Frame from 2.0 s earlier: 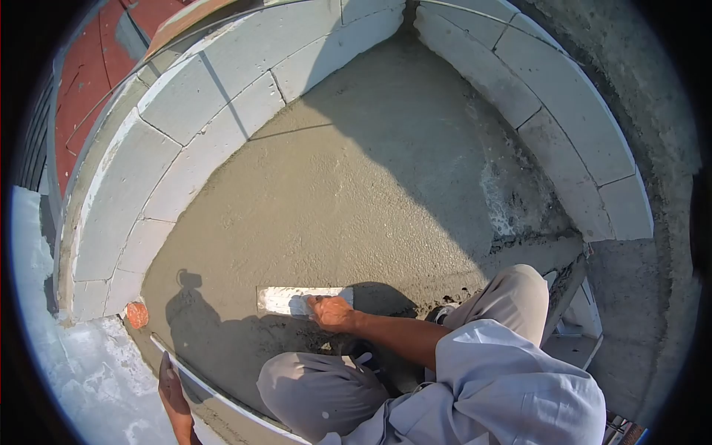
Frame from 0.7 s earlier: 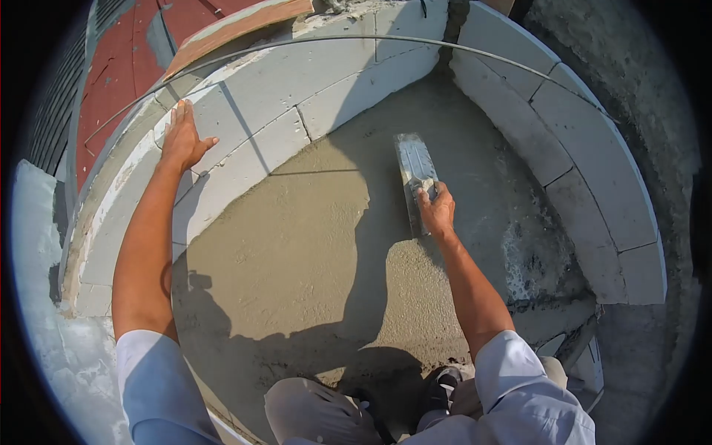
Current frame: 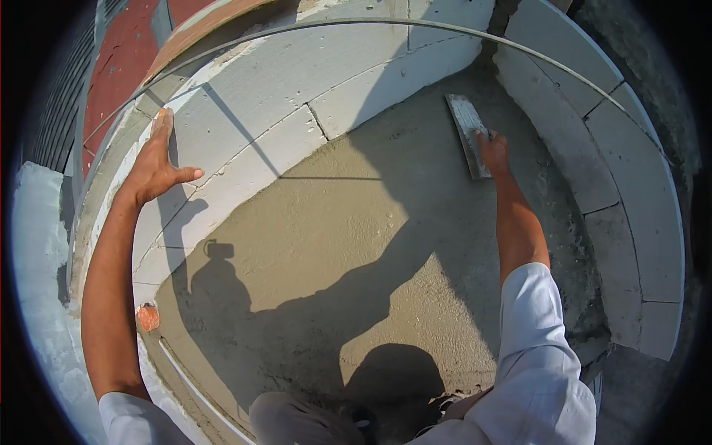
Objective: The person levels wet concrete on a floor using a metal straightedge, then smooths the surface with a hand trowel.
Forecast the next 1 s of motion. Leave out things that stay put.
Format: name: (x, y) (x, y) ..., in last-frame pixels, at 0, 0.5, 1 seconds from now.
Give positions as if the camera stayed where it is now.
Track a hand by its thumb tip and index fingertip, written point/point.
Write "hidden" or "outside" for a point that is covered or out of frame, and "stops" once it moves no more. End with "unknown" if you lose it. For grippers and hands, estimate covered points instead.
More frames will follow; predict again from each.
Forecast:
rectangular white hand trowel: (469, 136) (450, 139) (445, 133)
right hand: (477, 131)/(489, 131) (458, 135)/(468, 132) (454, 128)/(466, 125)

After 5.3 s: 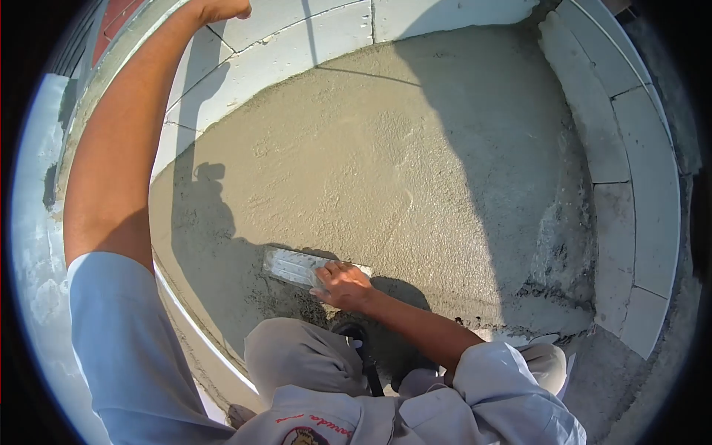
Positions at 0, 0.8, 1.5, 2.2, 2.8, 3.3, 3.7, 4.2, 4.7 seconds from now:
rectangular white hand trowel: (315, 271) (332, 281) stops
long metal straightedge: (217, 350) (217, 350) (217, 350) (217, 350) (217, 350) (217, 350) (217, 350) (217, 350) (347, 402)
left hand: (245, 8)/outside (258, 294)/(266, 234) unknown
right hand: (315, 291)/(318, 268) (565, 403)/(563, 398) unknown

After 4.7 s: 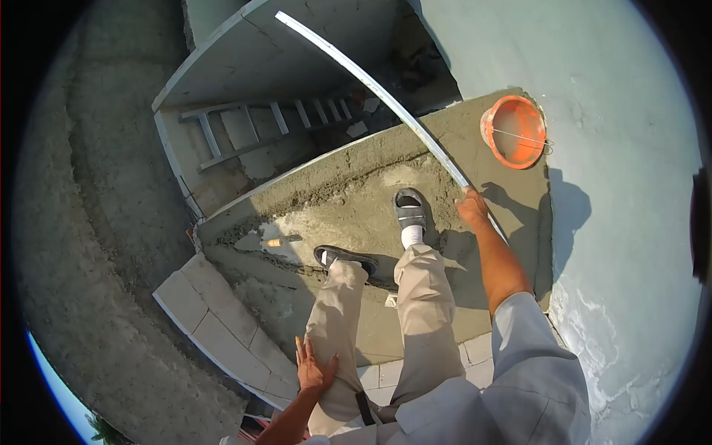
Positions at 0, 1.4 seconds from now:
left hand: (338, 358)/(306, 335) (345, 357)/(322, 342)
right hand: (457, 201)/(466, 188) (456, 243)/(456, 229)

